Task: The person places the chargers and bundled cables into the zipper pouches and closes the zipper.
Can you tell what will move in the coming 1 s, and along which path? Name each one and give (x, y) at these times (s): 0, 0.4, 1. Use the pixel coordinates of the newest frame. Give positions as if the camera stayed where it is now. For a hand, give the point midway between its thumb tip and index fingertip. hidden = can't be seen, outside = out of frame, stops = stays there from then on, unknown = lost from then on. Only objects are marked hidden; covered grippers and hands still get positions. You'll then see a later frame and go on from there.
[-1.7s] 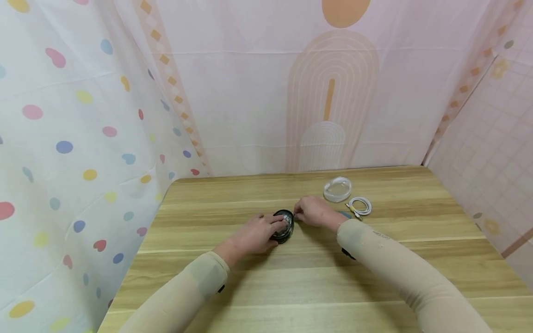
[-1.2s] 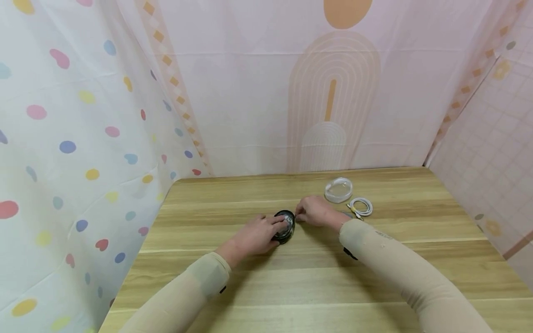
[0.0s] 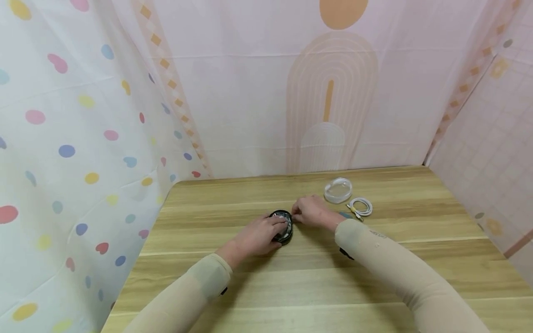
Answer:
black zipper pouch with clear window: (281, 227) (280, 226) (267, 217)
left hand: (272, 234) (272, 233) (260, 222)
right hand: (280, 219) (281, 219) (306, 206)

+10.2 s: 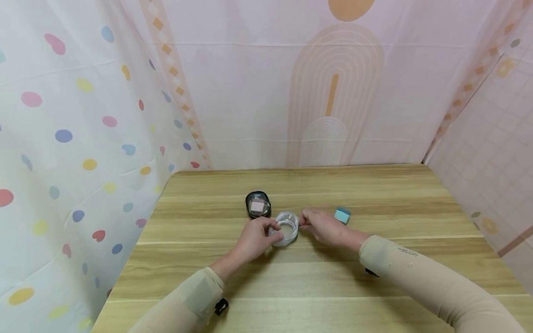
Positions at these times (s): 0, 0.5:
right hand: (290, 225) (305, 211)

